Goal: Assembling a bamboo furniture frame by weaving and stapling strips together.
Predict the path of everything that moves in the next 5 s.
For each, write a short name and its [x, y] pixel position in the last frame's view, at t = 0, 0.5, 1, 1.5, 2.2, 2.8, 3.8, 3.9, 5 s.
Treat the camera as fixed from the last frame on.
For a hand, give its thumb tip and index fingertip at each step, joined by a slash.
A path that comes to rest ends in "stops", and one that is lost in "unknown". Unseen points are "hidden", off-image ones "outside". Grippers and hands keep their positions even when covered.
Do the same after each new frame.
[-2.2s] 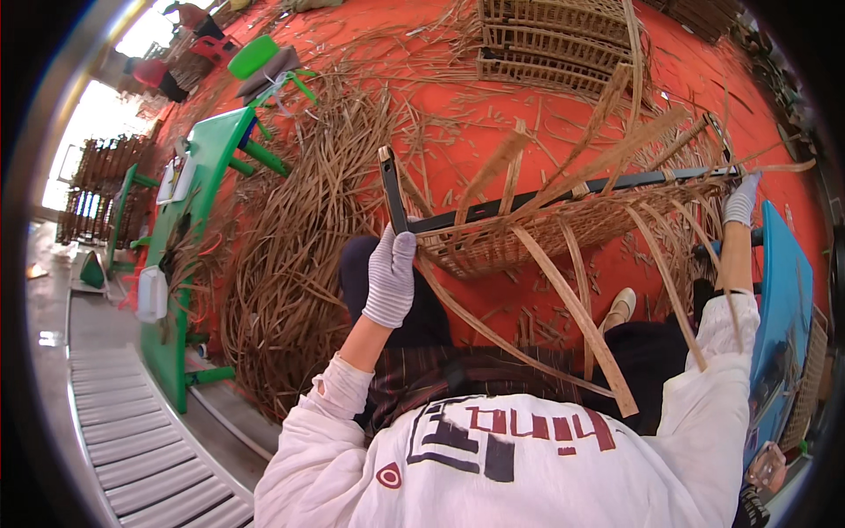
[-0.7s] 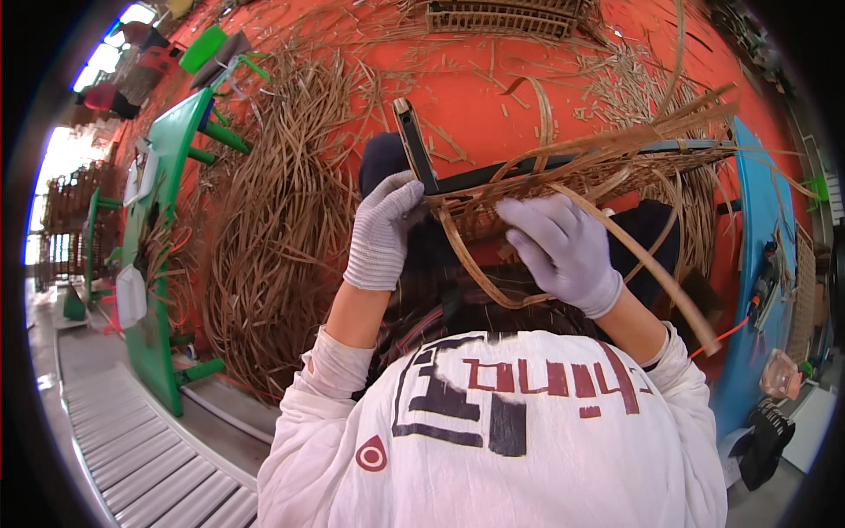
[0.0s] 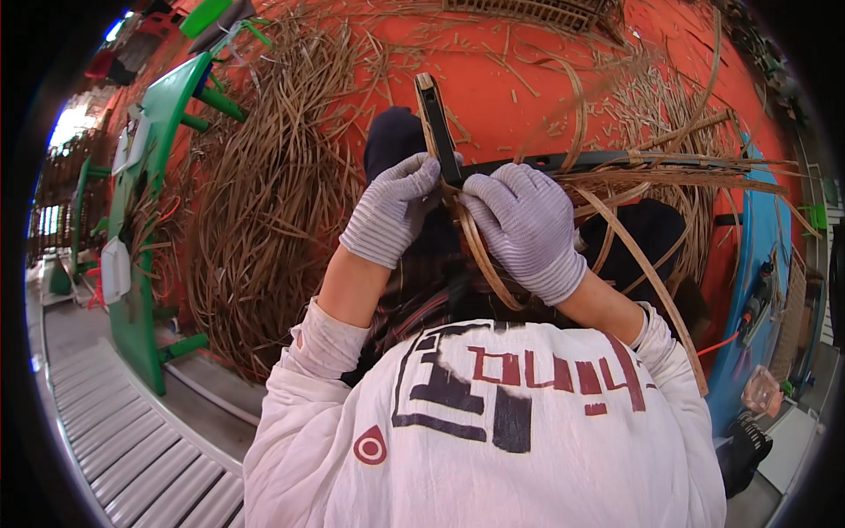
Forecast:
woven bamboo frame with black metal rim: [581, 174] [579, 175] [579, 178] [687, 198] [655, 182] [619, 132] [627, 153] [629, 157] [582, 154]
short bamboo strip: hidden hidden hidden hidden hidden hidden [707, 256] [714, 259] [487, 3]
left hand: [430, 159]/[451, 156] [425, 162]/[452, 159] [419, 165]/[451, 161] [490, 180]/[474, 148] [481, 154]/[463, 145] [512, 128]/[496, 123] [510, 135]/[493, 135] [508, 137]/[491, 136] [436, 58]/[446, 58]
right hand: [472, 201]/[476, 183] [467, 202]/[469, 186] [467, 209]/[462, 188] [588, 292]/[593, 288] [712, 297]/[713, 296] [615, 270]/[619, 269] [697, 261]/[701, 258] [702, 262]/[706, 258] outside

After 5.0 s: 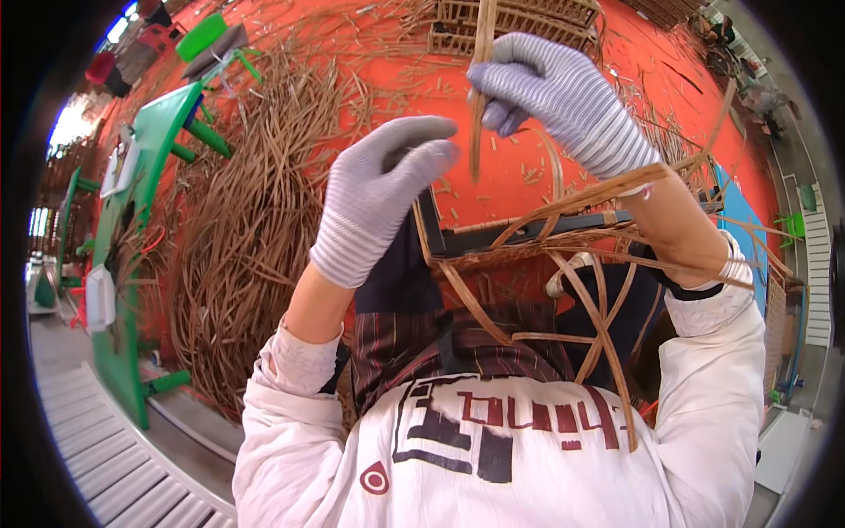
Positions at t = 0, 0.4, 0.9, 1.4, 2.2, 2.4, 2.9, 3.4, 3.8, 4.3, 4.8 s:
woven bamboo frame with black metal rim: [561, 235] [561, 235] [560, 252] [552, 259] [619, 237] [611, 241] [580, 263] [555, 264] [538, 265] [528, 269] [525, 269]
short bamboo strip: [481, 79] [464, 126] [444, 136] [420, 127] [406, 191] [404, 252] [426, 125] [450, 131] [465, 137] [466, 150] [466, 153]
gray pneumatic staple gun: [741, 331] [741, 331] [741, 331] [741, 331] [735, 325] [738, 317] [763, 353] [673, 414] [563, 257] [543, 244] [540, 247]
left hand: [428, 139]/[437, 136] [457, 192]/[449, 179] [448, 201]/[431, 187] [438, 214]/[424, 200] [385, 208]/[388, 204] [407, 217]/[397, 209] [439, 214]/[422, 200] [451, 213]/[434, 199] [452, 215]/[441, 200] [445, 215]/[444, 203] [462, 218]/[449, 207]
right hand: [474, 63]/[473, 72] [459, 137]/[458, 140] [458, 232]/[460, 219] [548, 189]/[544, 176] [729, 324]/[738, 330] [724, 317]/[738, 314] [776, 363]/[778, 356] [675, 454]/[681, 431] [561, 345]/[572, 316] [542, 330]/[565, 309] [534, 339]/[559, 325]

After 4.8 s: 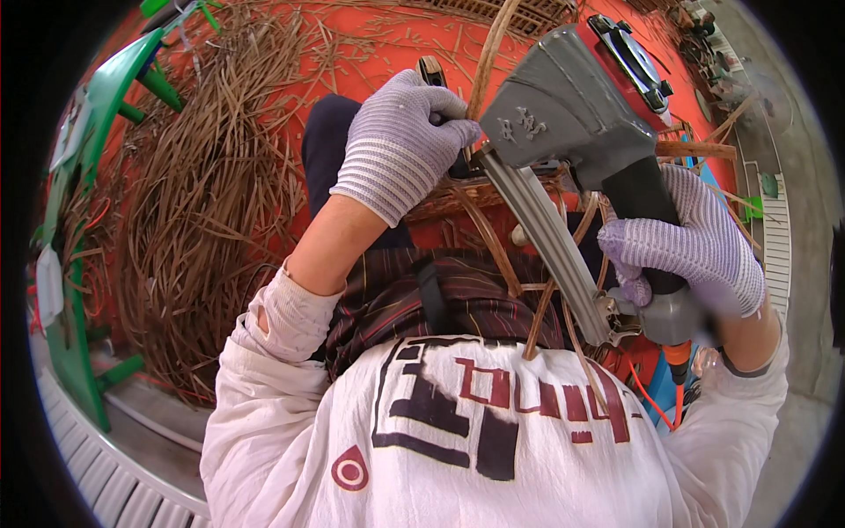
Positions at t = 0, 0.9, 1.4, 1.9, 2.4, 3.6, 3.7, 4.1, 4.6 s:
woven bamboo frame with black metal rim: [548, 185] [631, 187] [604, 175] [603, 181] [579, 184] [555, 172] [550, 170] [565, 170] [572, 170]
short bamboo strip: [486, 66] [473, 30] [443, 82] [449, 88] [456, 95] [454, 115] [454, 112] [459, 100] [448, 162]
gray pneumatic staple gun: [594, 148] [553, 182] [719, 283] [683, 321] [706, 305] stops
left hand: [475, 131]/[458, 120] [443, 136]/[439, 131] [423, 132]/[423, 108] [480, 164]/[493, 143] [447, 179]/[467, 130] [417, 180]/[441, 124] [422, 179]/[445, 122] [449, 164]/[462, 118] [453, 167]/[460, 141]
right hand: [609, 234]/[608, 232] [555, 255]/[552, 214] [709, 281]/[708, 277] [675, 330]/[686, 327] [711, 295]/[700, 272] [460, 203]/[452, 181] [458, 200]/[450, 181] [471, 202]/[466, 174] [459, 161]/[442, 137]

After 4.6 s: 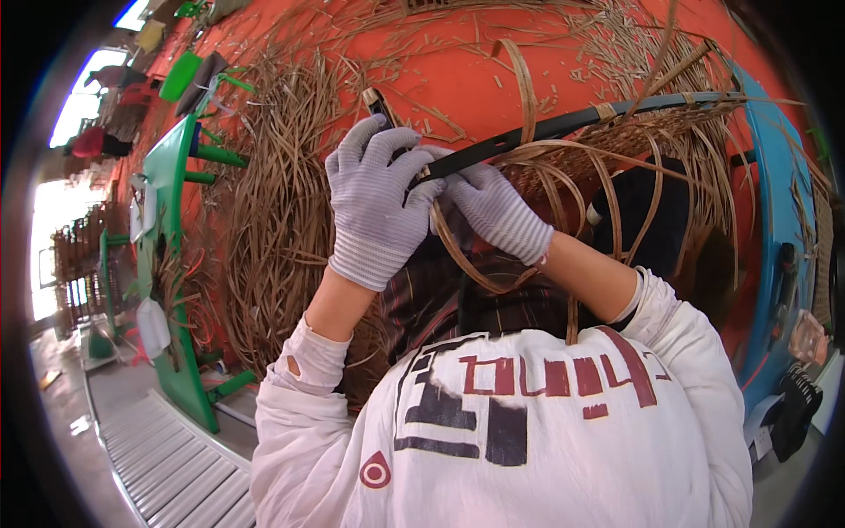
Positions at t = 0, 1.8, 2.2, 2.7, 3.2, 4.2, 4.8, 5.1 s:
woven bamboo frame with black metal rim: [568, 143] [555, 161] [560, 153] [591, 128] [598, 126] [510, 159] [519, 164] [528, 173]
short bamboo strip: [433, 178] [466, 288] [471, 127] [362, 95] [346, 112] [438, 112] [446, 155] [419, 126]
left hand: [432, 184]/[427, 159] [446, 200]/[450, 172] [463, 179]/[453, 142] [479, 192]/[449, 149] [462, 181]/[449, 139] [461, 181]/[431, 141] [456, 184]/[443, 154] [461, 189]/[444, 160]
right hand: [447, 172]/[431, 153] [452, 248]/[436, 236] [485, 148]/[463, 210] [374, 100]/[386, 154] [357, 143]/[373, 180] [386, 72]/[413, 89] [393, 94]/[428, 120] [412, 132]/[416, 147]

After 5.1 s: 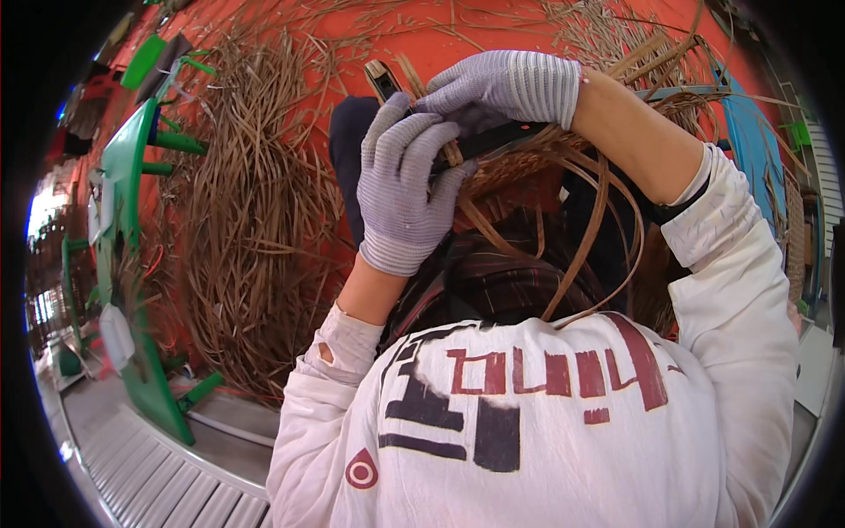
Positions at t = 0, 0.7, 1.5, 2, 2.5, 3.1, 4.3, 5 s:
woven bamboo frame with black metal rim: [541, 148] [543, 156] [607, 131] [594, 141] [587, 135] [532, 152] [546, 164] [584, 136]
short bamboo strip: [420, 92] [403, 61] [442, 141] [439, 152] [504, 178] [517, 186] [418, 98] [456, 146]
left hand: [465, 162]/[453, 128] [456, 162]/[448, 138] [455, 160]/[460, 131] [452, 161]/[462, 133] [457, 169]/[464, 133] [464, 166]/[468, 137] [465, 170]/[465, 138] [465, 159]/[468, 130]
right hand: [413, 98]/[412, 116] [406, 115]/[414, 116] [504, 141]/[497, 130] [451, 163]/[445, 178] [528, 184]/[534, 220] [541, 96]/[522, 97] [429, 114]/[444, 118] [490, 165]/[478, 162]

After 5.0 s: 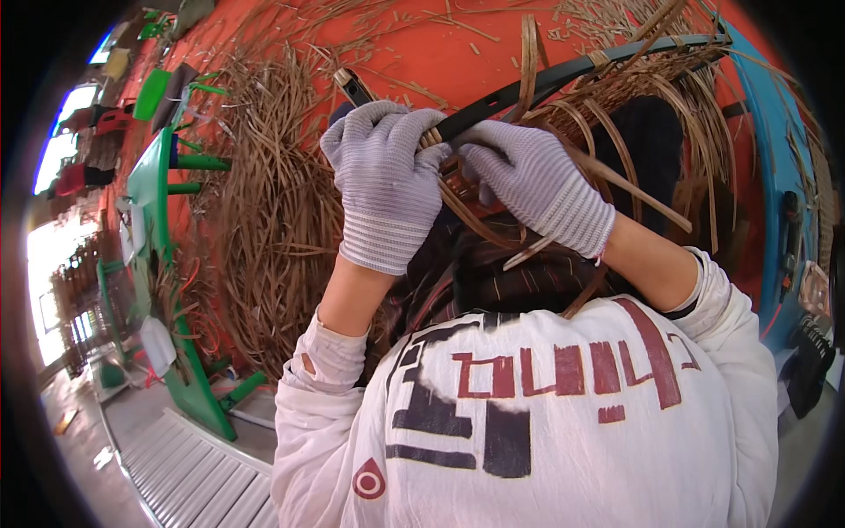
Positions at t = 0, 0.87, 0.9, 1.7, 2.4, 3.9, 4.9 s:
woven bamboo frame with black metal rim: [561, 103] [567, 110] [568, 110] [556, 96] [604, 85] [504, 119] [498, 132]
short bamboo strip: [432, 136] [444, 150] [445, 149] [424, 112] [399, 132] [447, 108] [458, 112]
gray pneumatic staple gun: [790, 231] [790, 231] [790, 231] [790, 231] [790, 231] [622, 65] [501, 52]
left hand: [442, 147]/[437, 119] [451, 161]/[451, 125] [454, 160]/[454, 126] [445, 101]/[424, 99] [401, 107]/[398, 106] [442, 87]/[432, 84] [454, 78]/[444, 82]
right hand: [469, 149]/[461, 148] [474, 159]/[480, 193] [472, 155]/[478, 190] [479, 143]/[463, 114] [782, 172]/[788, 165] [692, 150]/[668, 114] [525, 103]/[567, 115]

